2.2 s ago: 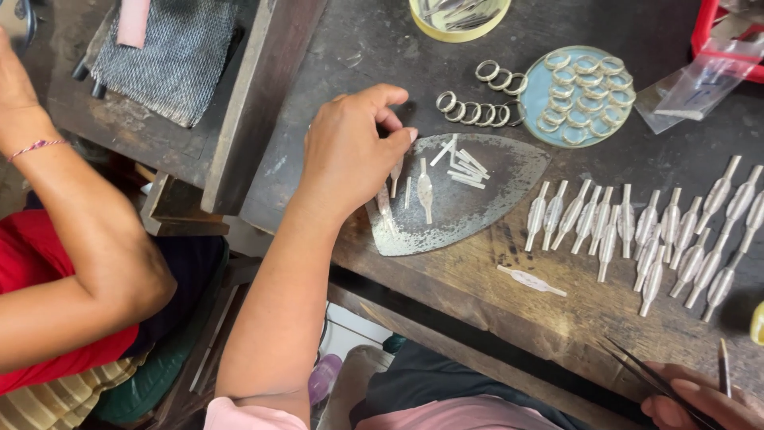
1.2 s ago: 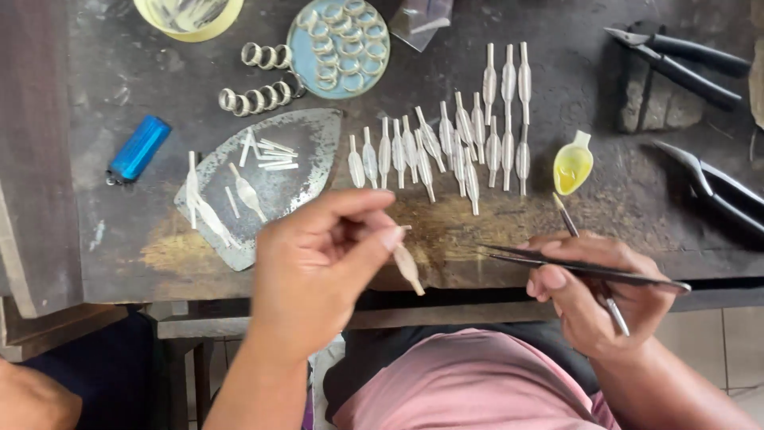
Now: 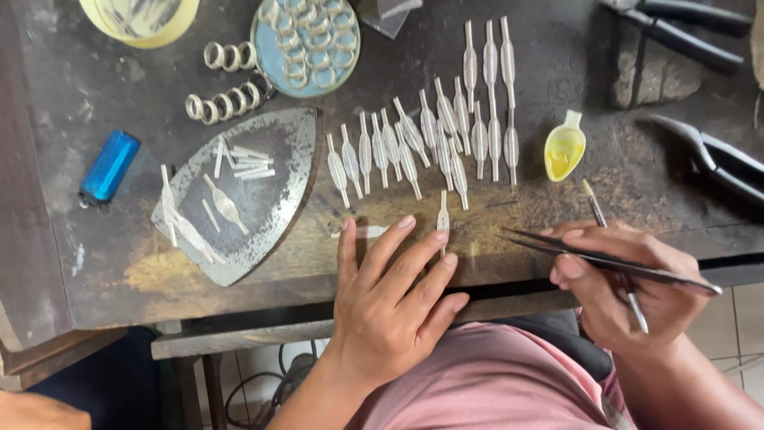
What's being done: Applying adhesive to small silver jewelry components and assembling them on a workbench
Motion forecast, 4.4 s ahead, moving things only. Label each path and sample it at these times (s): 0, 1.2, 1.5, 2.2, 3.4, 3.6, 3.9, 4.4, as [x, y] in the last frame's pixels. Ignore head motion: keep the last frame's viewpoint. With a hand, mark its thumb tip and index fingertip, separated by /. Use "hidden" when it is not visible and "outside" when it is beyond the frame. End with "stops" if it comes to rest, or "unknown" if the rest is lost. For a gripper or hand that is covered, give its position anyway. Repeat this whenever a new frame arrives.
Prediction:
black tweezers: [611, 260] [525, 325] [511, 303] [339, 181] [262, 141] [243, 166] [274, 140] [578, 263]
thin brown brush: [616, 258] [553, 346] [544, 346] [344, 178] [272, 147] [246, 164] [283, 148] [587, 264]
small thin silver strip: [251, 153] [251, 153] [251, 153] [251, 153] [251, 153] [251, 153] [260, 156] [480, 233]
left hand: [468, 291]/[454, 264] [433, 307]/[415, 273] [388, 289]/[370, 260] [330, 299]/[337, 276] [326, 296]/[323, 269] [324, 296]/[322, 270] [324, 293]/[322, 266] [418, 295]/[416, 276]
right hand: [563, 256]/[571, 238] [482, 321]/[482, 295] [492, 333]/[468, 308] [302, 200]/[299, 176] [235, 155]/[234, 145] [217, 171]/[214, 160] [248, 152]/[251, 150] [533, 242]/[535, 249]

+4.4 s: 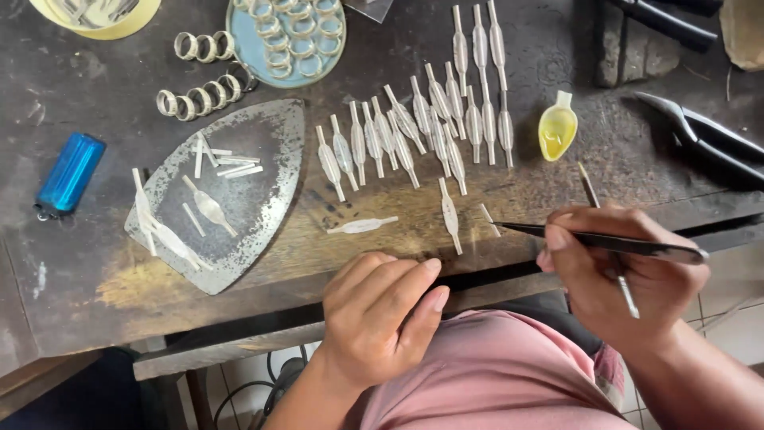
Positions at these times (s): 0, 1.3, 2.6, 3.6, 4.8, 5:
black tweezers: [599, 241] [570, 292] [523, 268] [563, 249] [538, 249] [528, 255]
thin brown brush: [609, 241] [582, 280] [536, 259] [568, 240] [547, 242] [538, 248]
small thin silver strip: [489, 220] [474, 229] [447, 221] [454, 215] [443, 219] [442, 219]
left hand: [441, 287]/[436, 268] [470, 272]/[458, 251] [463, 274]/[452, 254] [471, 281]/[454, 271] stops
right hand: [552, 224]/[552, 231] [533, 264]/[545, 262] [492, 248]/[500, 240] [519, 234]/[525, 237] [498, 238]/[505, 234] [495, 241]/[501, 234]

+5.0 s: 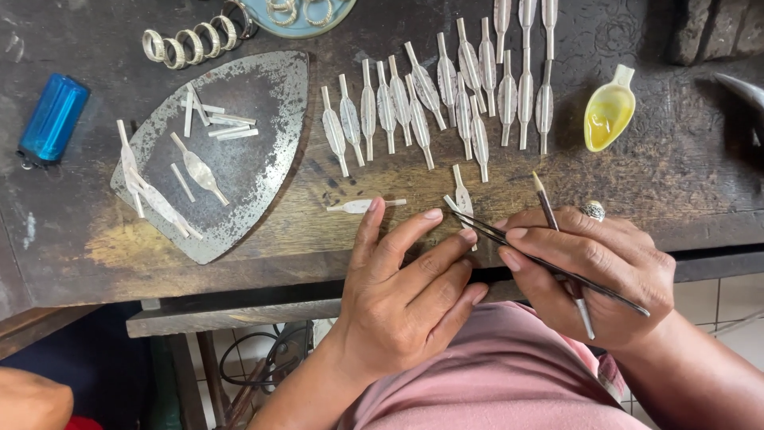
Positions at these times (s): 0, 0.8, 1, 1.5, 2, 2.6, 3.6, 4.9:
black tweezers: [550, 263] [563, 264] [565, 264] [588, 269] [585, 272] [585, 269] [570, 260] [568, 255]
thin brown brush: [563, 256] [577, 255] [578, 256] [598, 258] [594, 261] [594, 259] [584, 253] [583, 249]
left hand: [482, 284]/[468, 269] [483, 286]/[466, 268] [484, 285]/[467, 268] [476, 268]/[461, 255] [480, 262]/[462, 257] [481, 263]/[462, 258] [479, 284]/[457, 279] [488, 295]/[458, 292]
right hand: [514, 240]/[522, 234] [527, 238]/[532, 238] [528, 241]/[534, 238] [545, 241]/[554, 240] [546, 247]/[551, 245] [544, 242]/[551, 244] [534, 233]/[539, 235] [535, 227]/[537, 225]

